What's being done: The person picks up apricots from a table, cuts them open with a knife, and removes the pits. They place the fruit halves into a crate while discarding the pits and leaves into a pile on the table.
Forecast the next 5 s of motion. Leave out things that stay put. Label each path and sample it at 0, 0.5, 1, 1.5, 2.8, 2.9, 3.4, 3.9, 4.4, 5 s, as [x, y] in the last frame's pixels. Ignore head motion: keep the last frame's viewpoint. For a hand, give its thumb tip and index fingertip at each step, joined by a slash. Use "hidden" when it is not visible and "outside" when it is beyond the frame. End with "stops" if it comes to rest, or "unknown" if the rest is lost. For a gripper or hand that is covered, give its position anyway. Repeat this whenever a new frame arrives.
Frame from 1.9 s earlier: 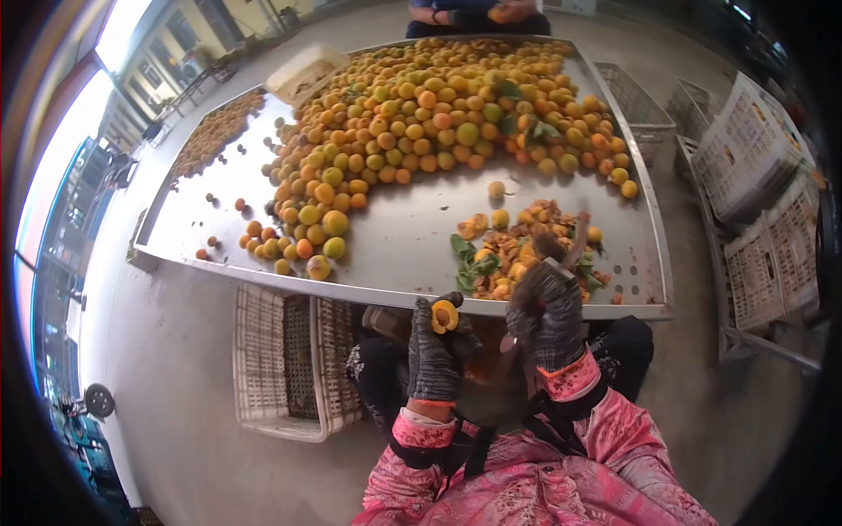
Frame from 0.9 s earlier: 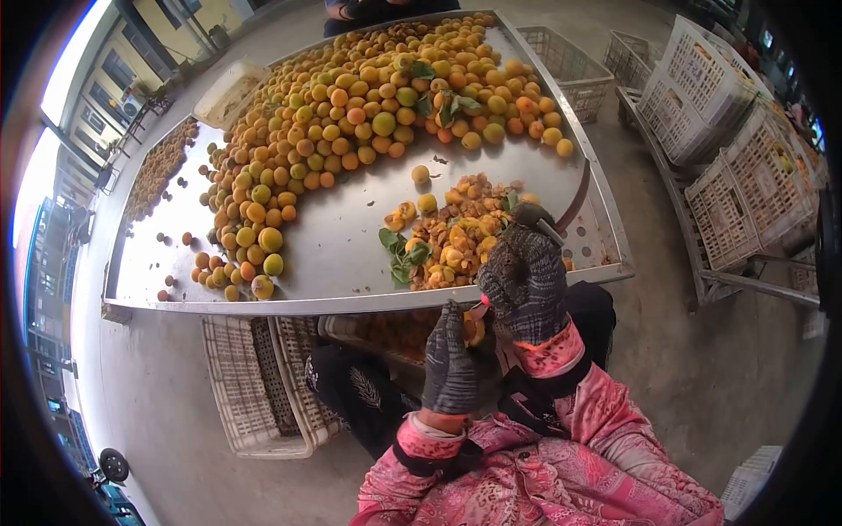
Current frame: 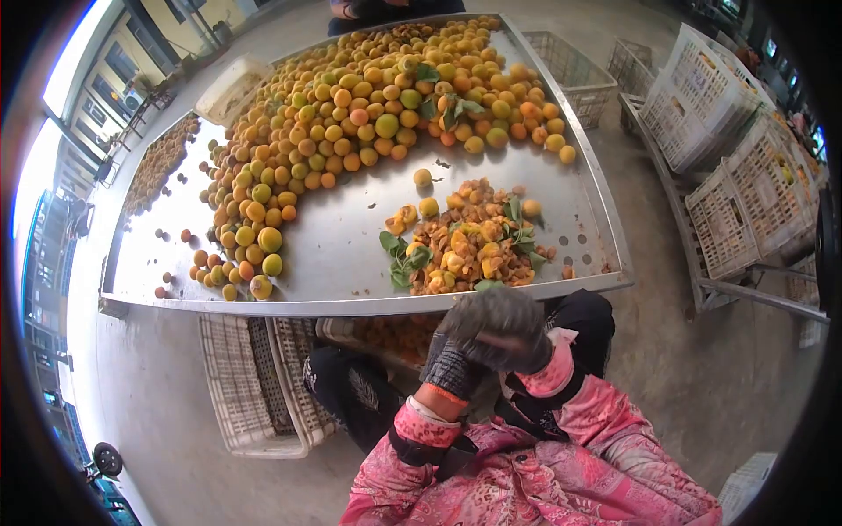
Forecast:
curved knife with red handle: [492, 341] [542, 259] [467, 328] [472, 309] [461, 264] [477, 255] [515, 236] [573, 196] [583, 153] [595, 184]
cut apricot half: [461, 324] [452, 315] [459, 317] [465, 319] [403, 344] hidden hidden hidden hidden hidden
left hand: [474, 321]/[480, 303] [427, 303]/[459, 295] [433, 300]/[459, 312] [442, 307]/[455, 303] [400, 347]/[388, 332] [391, 361]/[381, 337] [397, 186]/[396, 189] [434, 109]/[419, 102] [523, 100]/[508, 78] [474, 139]/[461, 124]
right hand: [465, 332]/[459, 310] [506, 272]/[501, 246] [459, 338]/[455, 306] [469, 335]/[464, 296] [453, 278]/[460, 246] [473, 271]/[485, 228] [514, 283]/[511, 259] [576, 214]/[567, 202] [580, 166]/[578, 163] [595, 202]/[590, 193]

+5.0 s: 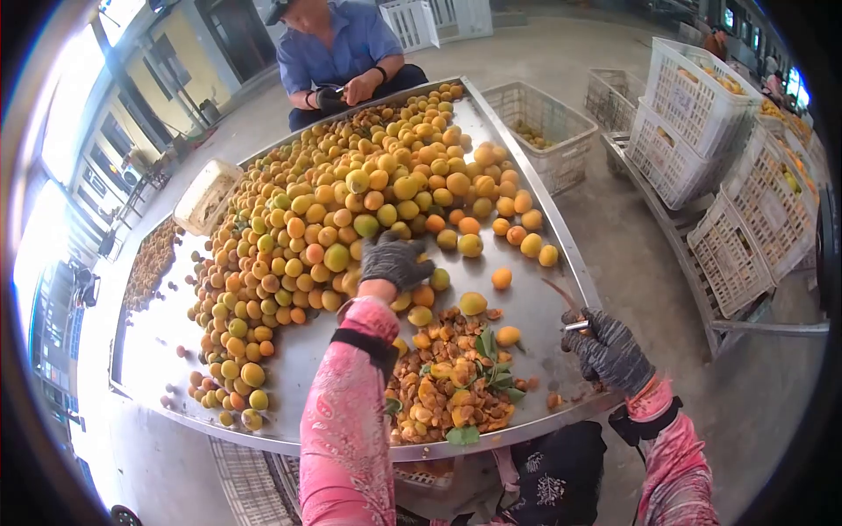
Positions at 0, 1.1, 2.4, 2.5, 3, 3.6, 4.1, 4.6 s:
curved knife with red handle: [574, 316] [595, 322] [565, 409] [564, 409] [557, 405] [491, 435] [518, 412] [507, 396]
whole yellow-green apricot: hidden hidden [364, 313] [366, 313] [385, 356] [451, 454] [434, 462] [410, 455]
left hand: [435, 266]/[421, 246] [477, 271]/[468, 265] [364, 321]/[340, 300] [377, 324]/[351, 297] [393, 380]/[384, 333] [465, 476]/[444, 430] [443, 484]/[426, 437] [411, 478]/[394, 431]
right hand: [572, 342]/[569, 325] [588, 349]/[587, 330] [559, 432]/[553, 414] [557, 429]/[552, 412] [540, 436]/[537, 419] [463, 466]/[465, 440] [483, 443]/[479, 429] [506, 429]/[517, 398]

